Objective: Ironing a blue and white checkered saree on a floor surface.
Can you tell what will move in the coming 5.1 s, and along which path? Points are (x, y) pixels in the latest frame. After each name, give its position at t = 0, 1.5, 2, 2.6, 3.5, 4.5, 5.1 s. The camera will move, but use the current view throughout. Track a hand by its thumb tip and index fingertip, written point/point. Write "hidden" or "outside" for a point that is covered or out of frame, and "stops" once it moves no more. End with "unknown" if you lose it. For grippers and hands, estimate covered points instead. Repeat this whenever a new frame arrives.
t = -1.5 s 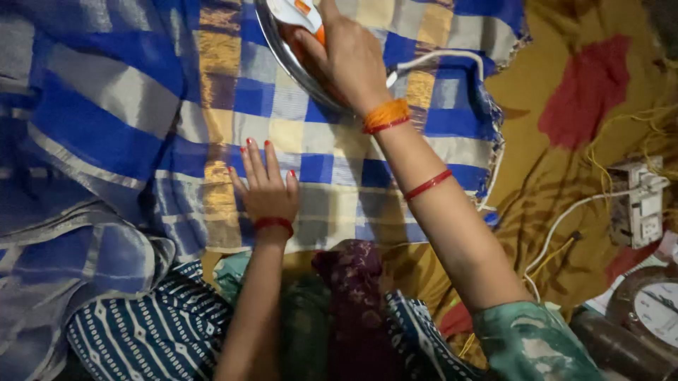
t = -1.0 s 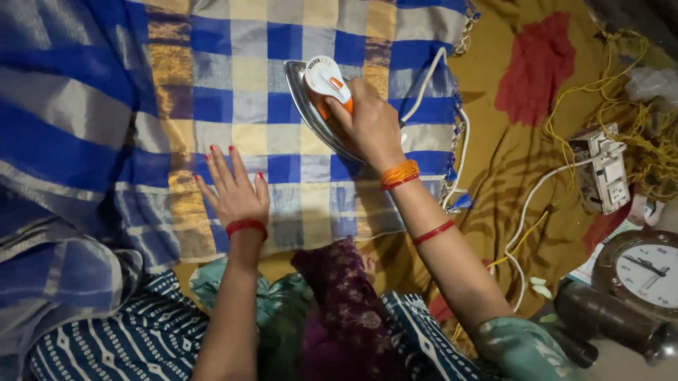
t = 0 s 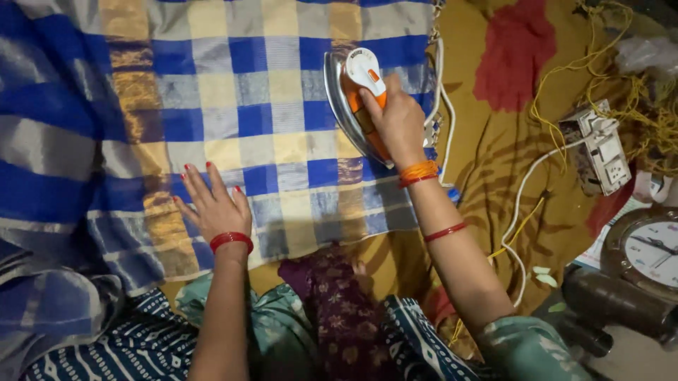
orange and white electric iron: (358, 103) (388, 52) (379, 124) (372, 65) (347, 103) (361, 165) (389, 142)
left hand: (236, 191)/(207, 164) (236, 189)/(209, 164) (236, 190)/(209, 164) (237, 190)/(209, 165) (240, 203)/(217, 176) stops
right hand: (363, 90)/(385, 89) (392, 25)/(414, 25) (385, 113)/(405, 106) (375, 45)/(399, 39) (351, 96)/(373, 92) (368, 170)/(383, 156) (394, 133)/(413, 127)

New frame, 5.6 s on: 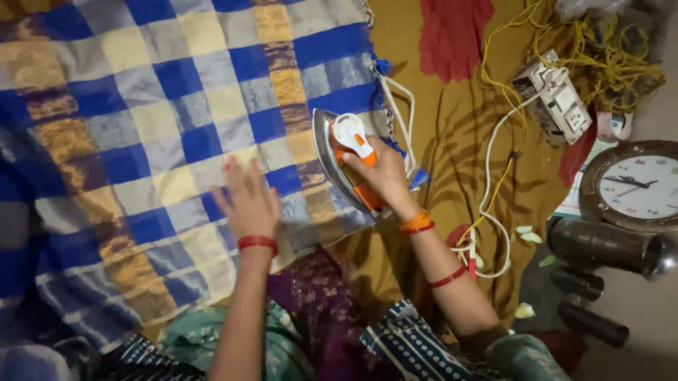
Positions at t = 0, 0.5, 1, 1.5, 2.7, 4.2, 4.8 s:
orange and white electric iron: (350, 157) (382, 75) (444, 16) (460, 49) (442, 42) (406, 46) (406, 46)
blue and white checkered saree: (164, 164) (164, 164) (164, 164) (164, 164) (164, 164) (157, 199) (147, 206)
left hand: (272, 189)/(251, 158) (304, 176)/(287, 145) (306, 178)/(291, 148) (304, 177)/(288, 146) (229, 168)/(215, 138) (197, 157)/(156, 137) (162, 135)/(137, 125)
right hand: (347, 154)/(359, 141) (398, 76)/(400, 72) (464, 11)/outside (435, 81)/(458, 65) (416, 91)/(434, 84) (83, 68)/(106, 59) (144, 106)/(120, 95)

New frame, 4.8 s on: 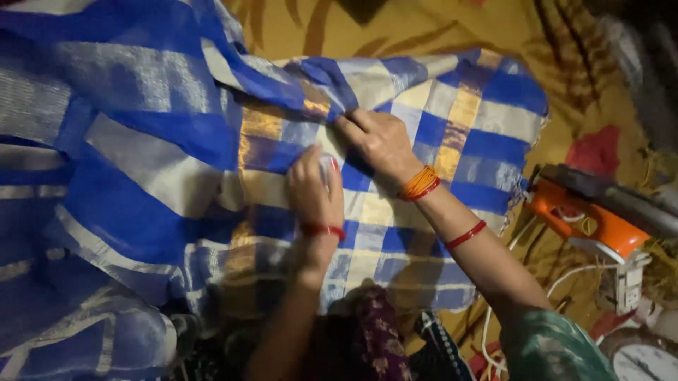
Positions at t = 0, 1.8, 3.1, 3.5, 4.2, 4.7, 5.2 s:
blue and white checkered saree: (244, 190) (267, 174) (253, 176) (260, 181) (306, 166) (328, 169) (376, 170)
left hand: (336, 162)/(319, 141) (342, 155)/(318, 117) (313, 186)/(271, 168) (287, 188)/(280, 189) (379, 241)/(379, 217) (456, 243)/(456, 226) (464, 235)/(466, 227)
right hand: (347, 137)/(338, 120) (310, 96)/(311, 54) unknown

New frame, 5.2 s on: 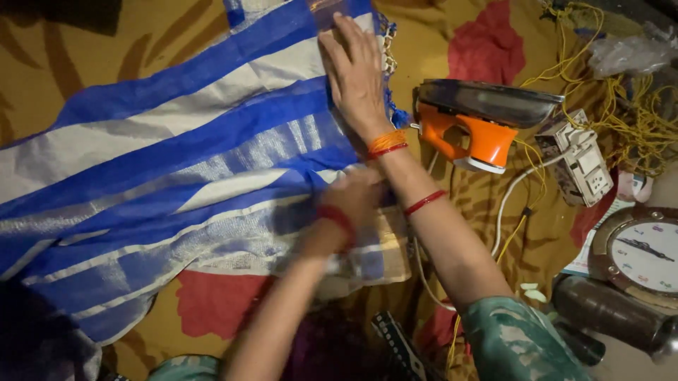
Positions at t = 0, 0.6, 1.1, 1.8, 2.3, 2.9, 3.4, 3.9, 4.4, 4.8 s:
blue and white checkered saree: (201, 169) (224, 187) (208, 160) (169, 190) (141, 201) (154, 201) (168, 197) (175, 190) (193, 209) (188, 213)
left hand: (367, 187)/(370, 177) (179, 133)/(168, 137) (169, 85)/(121, 32) (244, 241)/(246, 241) (257, 259)/(257, 243) (214, 235)/(220, 221) (61, 312)/(51, 285) (118, 335)/(107, 330) (253, 287)/(242, 278) (289, 275)/(281, 246)
right hand: (332, 54)/(328, 26) (333, 22)/(330, 5) (350, 29)/(362, 10) (329, 223)/(329, 215) (312, 259)/(313, 251) (341, 269)/(342, 262) (420, 265)/(418, 258) (402, 265)/(398, 254) (429, 210)/(424, 201) (432, 198)/(437, 192)

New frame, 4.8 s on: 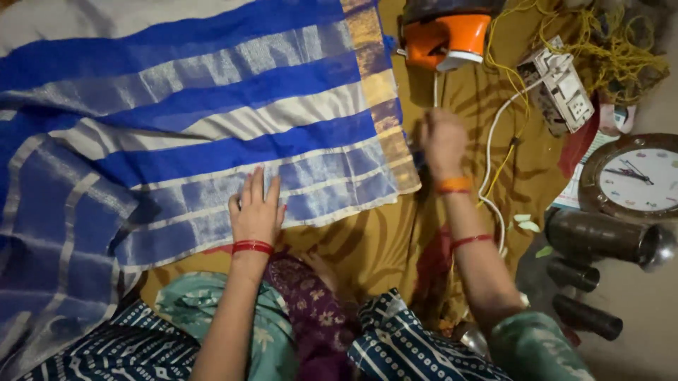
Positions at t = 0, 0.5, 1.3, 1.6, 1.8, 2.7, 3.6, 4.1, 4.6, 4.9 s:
blue and white checkered saree: (185, 138) (176, 138) (139, 154) (115, 163) (84, 178) (51, 226) (33, 194) (47, 191) (66, 174) (99, 157)
left hand: (285, 204)/(276, 175) (188, 198)/(151, 182) (166, 195)/(135, 189) (173, 201)/(147, 192) (176, 216)/(149, 196) (87, 247)/(111, 249) unknown
right hand: (418, 127)/(422, 120) (347, 138)/(363, 107) (320, 149)/(334, 110) (323, 152)/(334, 109) (336, 157)/(340, 115) outside outside outside outside outside

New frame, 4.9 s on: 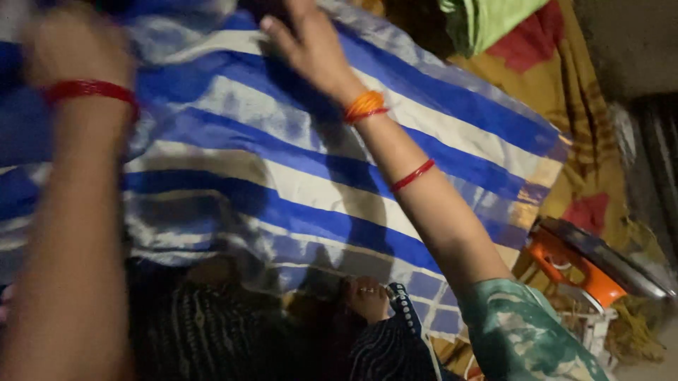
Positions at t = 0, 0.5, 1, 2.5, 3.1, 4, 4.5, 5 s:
blue and white checkered saree: (265, 153) (309, 138) (302, 145) stops
left hand: (120, 47)/(104, 27) (239, 19)/outside (349, 110)/(346, 71) (247, 159)/(229, 115) (248, 155)/(228, 117) (321, 219)/(316, 182) (310, 249)/(311, 214) (251, 235)/(221, 209)
right hand: (268, 26)/outside (464, 74)/(475, 60) (379, 142)/(382, 117) (445, 111)/(465, 74) (515, 139)/(536, 116) (420, 244)/(448, 223) (352, 283)/(354, 270) (354, 285)/(354, 273)

